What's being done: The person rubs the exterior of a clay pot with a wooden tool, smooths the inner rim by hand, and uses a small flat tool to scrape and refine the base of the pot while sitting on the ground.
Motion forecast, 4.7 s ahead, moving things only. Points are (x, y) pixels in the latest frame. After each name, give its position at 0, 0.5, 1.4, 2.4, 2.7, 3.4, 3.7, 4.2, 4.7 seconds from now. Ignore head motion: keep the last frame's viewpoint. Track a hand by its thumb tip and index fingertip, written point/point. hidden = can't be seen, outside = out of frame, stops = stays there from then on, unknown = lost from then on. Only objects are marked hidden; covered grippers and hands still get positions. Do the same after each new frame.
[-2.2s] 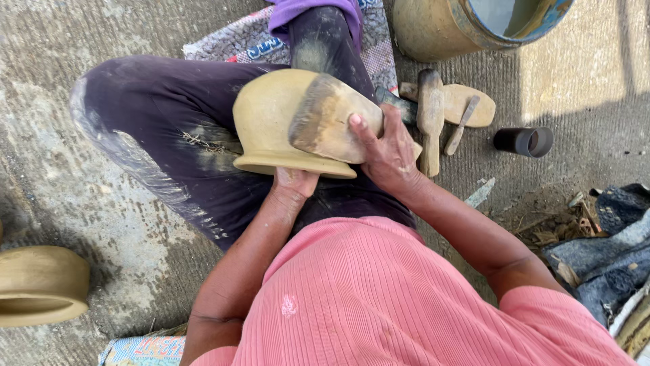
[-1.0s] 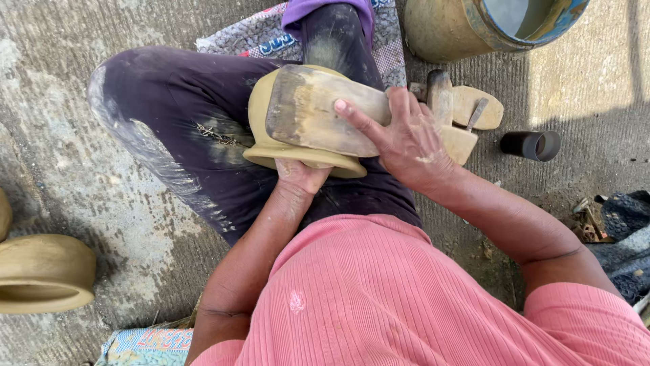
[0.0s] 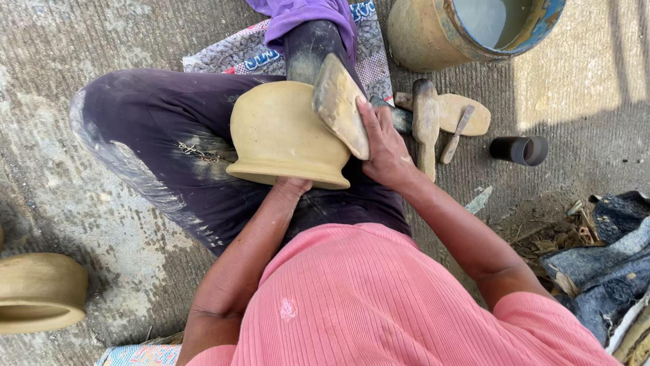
round tan clay pot: (286, 135) (286, 136) (285, 141) (292, 118) stops
wide wooden paddle with darkened tip: (345, 112) (348, 121) (345, 130) (535, 69) (515, 98) (394, 207) (392, 195) (364, 42) (409, 3)
round dark anvil stone coated in clay: hidden hidden hidden (292, 177) (292, 171) (261, 205) (246, 204) (87, 181) (79, 145)
left hand: (297, 134)/(313, 122) (270, 120)/(300, 101) (291, 133)/(312, 123) (261, 148)/(284, 133) (253, 151)/(280, 132) (219, 186)/(268, 176) (196, 187)/(240, 163) outside/(44, 154) (34, 141)/(56, 127)
right hand: (364, 150)/(362, 94) (369, 141)/(322, 117) (354, 173)/(357, 118) (534, 102)/(523, 44) (496, 152)/(522, 82) (394, 219)/(324, 226) (396, 194)/(328, 213) (381, 75)/(348, 34) (412, 37)/outside

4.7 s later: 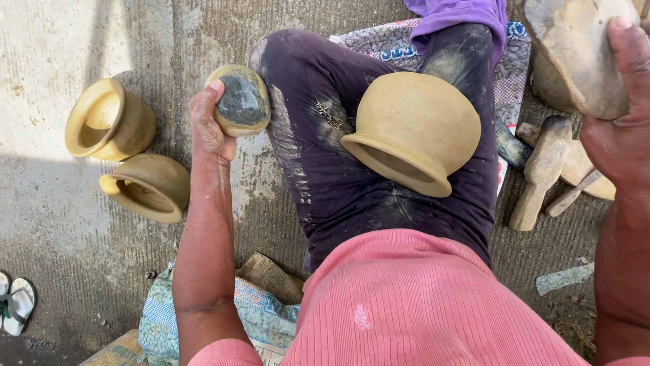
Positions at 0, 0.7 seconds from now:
wide wooden paddle with darkened tip: (594, 56) (610, 80)
round dark anvil stone coated in clay: (238, 100) (249, 204)
left hand: (214, 87)/(228, 81) (211, 209)/(235, 179)
right hand: (580, 90)/(610, 40) (583, 98)/(626, 54)

